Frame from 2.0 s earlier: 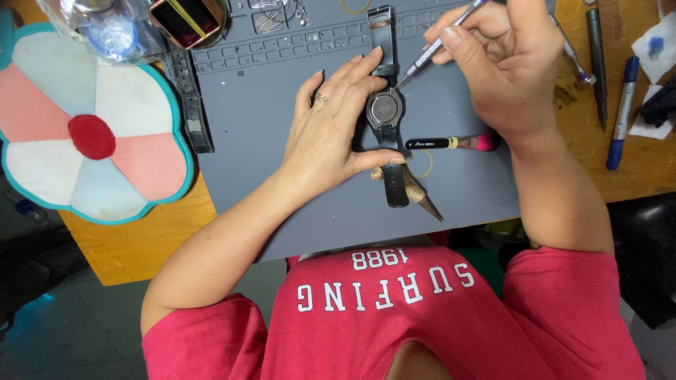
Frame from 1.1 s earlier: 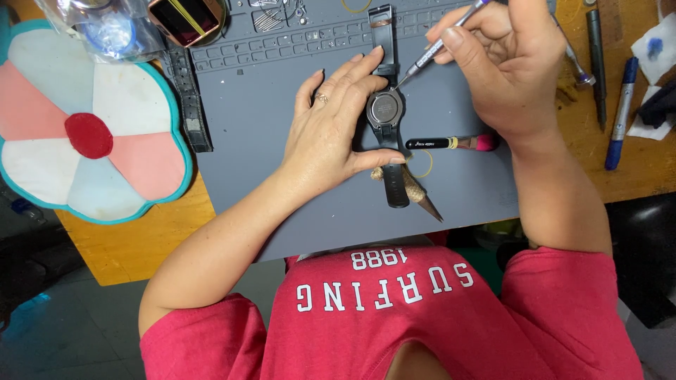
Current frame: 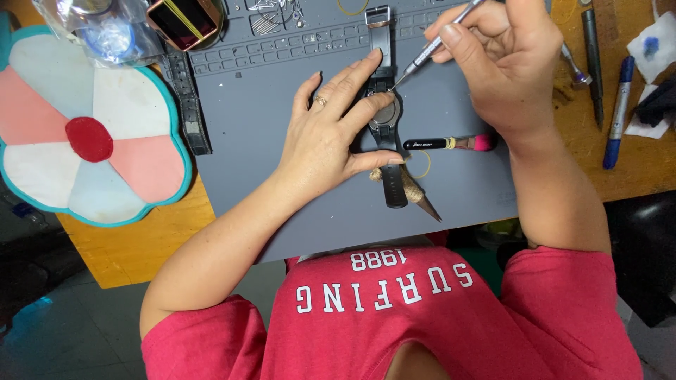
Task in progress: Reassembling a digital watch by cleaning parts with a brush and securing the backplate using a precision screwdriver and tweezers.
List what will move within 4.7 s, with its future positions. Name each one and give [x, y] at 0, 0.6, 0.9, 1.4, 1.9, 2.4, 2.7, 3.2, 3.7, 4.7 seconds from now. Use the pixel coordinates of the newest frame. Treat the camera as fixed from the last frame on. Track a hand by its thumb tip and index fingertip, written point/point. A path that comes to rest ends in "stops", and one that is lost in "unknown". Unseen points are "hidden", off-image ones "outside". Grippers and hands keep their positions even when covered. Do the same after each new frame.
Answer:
silver precision screwdriver with purple collar: [436, 43] [438, 42] [438, 42] [437, 43] [440, 43] [435, 62] [434, 60] [416, 83] [417, 87] hidden
left hand: [403, 161]/[387, 101] [403, 162]/[378, 101] [402, 164]/[375, 103] [403, 163]/[384, 80] [405, 159]/[385, 91] [404, 160]/[377, 91] [403, 161]/[376, 92] [403, 162]/[375, 88] [404, 162]/[378, 85] [406, 160]/[382, 83]
right hand: [448, 26]/[455, 14] [446, 28]/outside [449, 27]/outside [444, 30]/outside [447, 28]/outside [438, 59]/[460, 18] [438, 57]/[462, 11] [418, 86]/[425, 59] [412, 80]/[412, 60] [397, 88]/[412, 76]

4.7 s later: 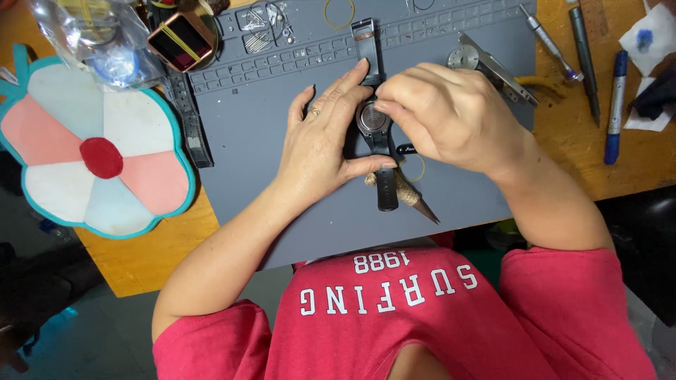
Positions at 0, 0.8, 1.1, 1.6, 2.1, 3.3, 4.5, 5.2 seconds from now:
silver precision screwdriver with purple collar: hidden [408, 91] [408, 100] outside outside [515, 1] [416, 113] [416, 112]
left hand: [396, 165]/[369, 92] [395, 166]/[367, 93] [395, 166]/[367, 94] [392, 169]/[368, 97] [391, 181]/[370, 95] stops
right hand: [380, 98]/[390, 87] [385, 97]/[400, 75] [401, 108]/[404, 84] outside outside outside [413, 110]/[430, 86] [410, 110]/[427, 85]

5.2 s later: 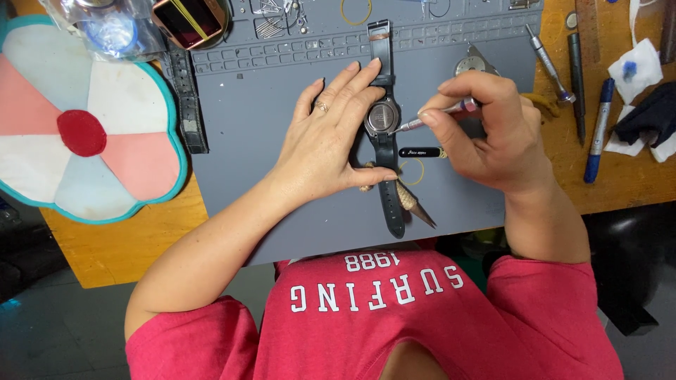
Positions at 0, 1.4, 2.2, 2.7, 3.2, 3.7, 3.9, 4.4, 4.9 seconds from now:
black digital wristwatch: [381, 117] [383, 120] [384, 119] [383, 120] [394, 116] [379, 142] [376, 130] [378, 122] [375, 108]
silver precision screwdriver with purple collar: [435, 115] [408, 138] [432, 133] [425, 133] [493, 83] [545, 13] [535, 15] [527, 19] [528, 17]
left hand: [395, 182]/[380, 95] [399, 184]/[382, 99] [397, 184]/[383, 98] [399, 184]/[383, 97] [394, 151]/[387, 94] [373, 137]/[373, 98] [370, 139]/[348, 126] [379, 144]/[391, 103] [389, 150]/[375, 78]
right hand: [429, 112]/[449, 89] [408, 139]/[422, 134] [407, 132]/[440, 119] [402, 139]/[435, 123] [468, 78]/[504, 60] [543, 10]/outside [532, 15]/outside [528, 16]/outside [530, 15]/outside

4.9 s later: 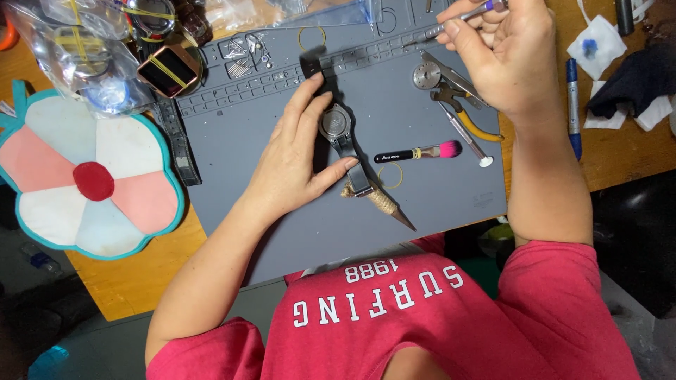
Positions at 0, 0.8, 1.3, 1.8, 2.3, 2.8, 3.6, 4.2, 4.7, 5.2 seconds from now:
black digital wristwatch: [335, 123] [338, 135] [337, 136] [338, 135] [337, 136] [339, 136] stops
silver precision screwdriver with purple collar: [452, 23] [379, 110] [374, 119] [355, 124] [354, 124] [370, 119] [377, 107] [368, 113] [373, 110] [374, 105]
left hand: [354, 158]/[329, 97] [360, 176]/[327, 92] [361, 177]/[326, 93] [361, 176]/[326, 92] [362, 177]/[326, 92] [363, 179]/[327, 93] stops
right hand: [455, 21]/[461, 3] [383, 121]/[390, 95] [381, 126]/[378, 115] [382, 132]/[372, 131] [382, 135]/[369, 133] [374, 126]/[370, 106] [367, 112]/[388, 93] [371, 118]/[364, 96] [364, 119]/[366, 94] [365, 114]/[376, 90]

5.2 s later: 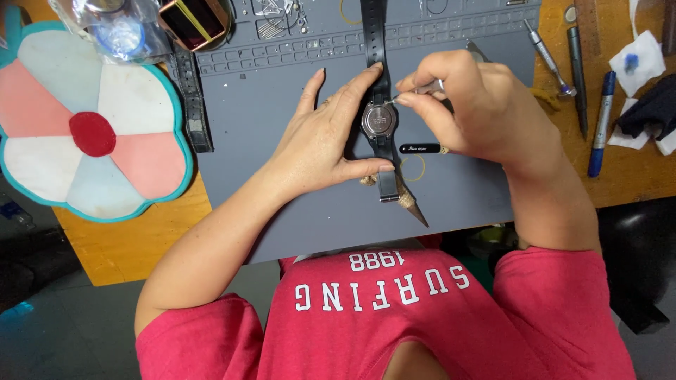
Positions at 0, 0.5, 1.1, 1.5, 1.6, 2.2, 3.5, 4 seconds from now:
black digital wristwatch: [379, 119] [378, 120] [380, 120] [378, 120] [378, 120] [377, 120] [389, 121] [396, 119]
silver precision screwdriver with purple collar: [419, 90] [419, 101] [432, 79] [435, 130] [433, 137] [408, 135] [421, 140] [424, 88]
left hand: [395, 170]/[373, 70] [394, 170]/[374, 70] [395, 173]/[377, 72] [394, 172]/[373, 72] [394, 171]/[374, 71] [392, 171]/[374, 72] [397, 162]/[398, 90] [392, 147]/[406, 109]
right hand: [405, 99]/[426, 74] [397, 104]/[420, 85] [411, 97]/[450, 58] [423, 130]/[428, 118] [414, 138]/[426, 121] [422, 144]/[417, 138] [400, 148]/[427, 125] [430, 113]/[439, 105]

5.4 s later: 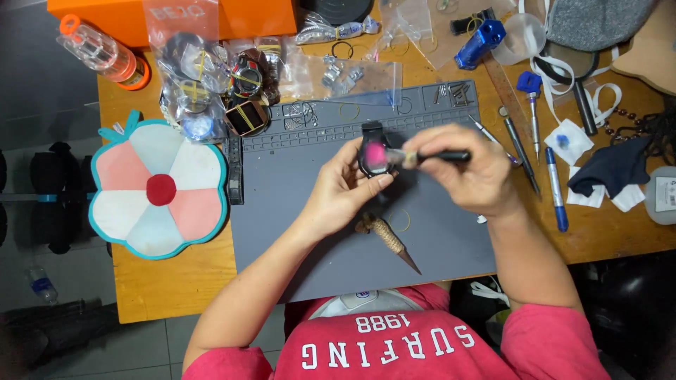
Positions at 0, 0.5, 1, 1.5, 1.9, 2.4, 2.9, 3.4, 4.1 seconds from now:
black digital wristwatch: [374, 157] [364, 170] [340, 183] [346, 172] [322, 164] [316, 141] [336, 151] [371, 181] [394, 186]
pink-bristled brush with black handle: [417, 156] [423, 182] [382, 194] [392, 176] [361, 217] [382, 162] [416, 153] [416, 153] hidden
dark navy cloth: [610, 169] [610, 169] [610, 169] [610, 169] [610, 169] [610, 169] [606, 171] [588, 140] [415, 171]
left hand: [392, 179]/[383, 139] [375, 188]/[374, 145] [335, 155]/[358, 157] [353, 166]/[364, 159] [326, 151]/[341, 145] [290, 126]/[320, 142] [320, 139]/[338, 144] [376, 194]/[361, 136] [392, 207]/[387, 150]
right hand: [414, 161]/[421, 151] [419, 172]/[421, 177] [375, 204]/[368, 197] [385, 178]/[380, 173] [358, 230]/[348, 225] [397, 180]/[386, 178] [659, 171]/[647, 220] [618, 146]/[628, 138] [414, 148]/[408, 158]

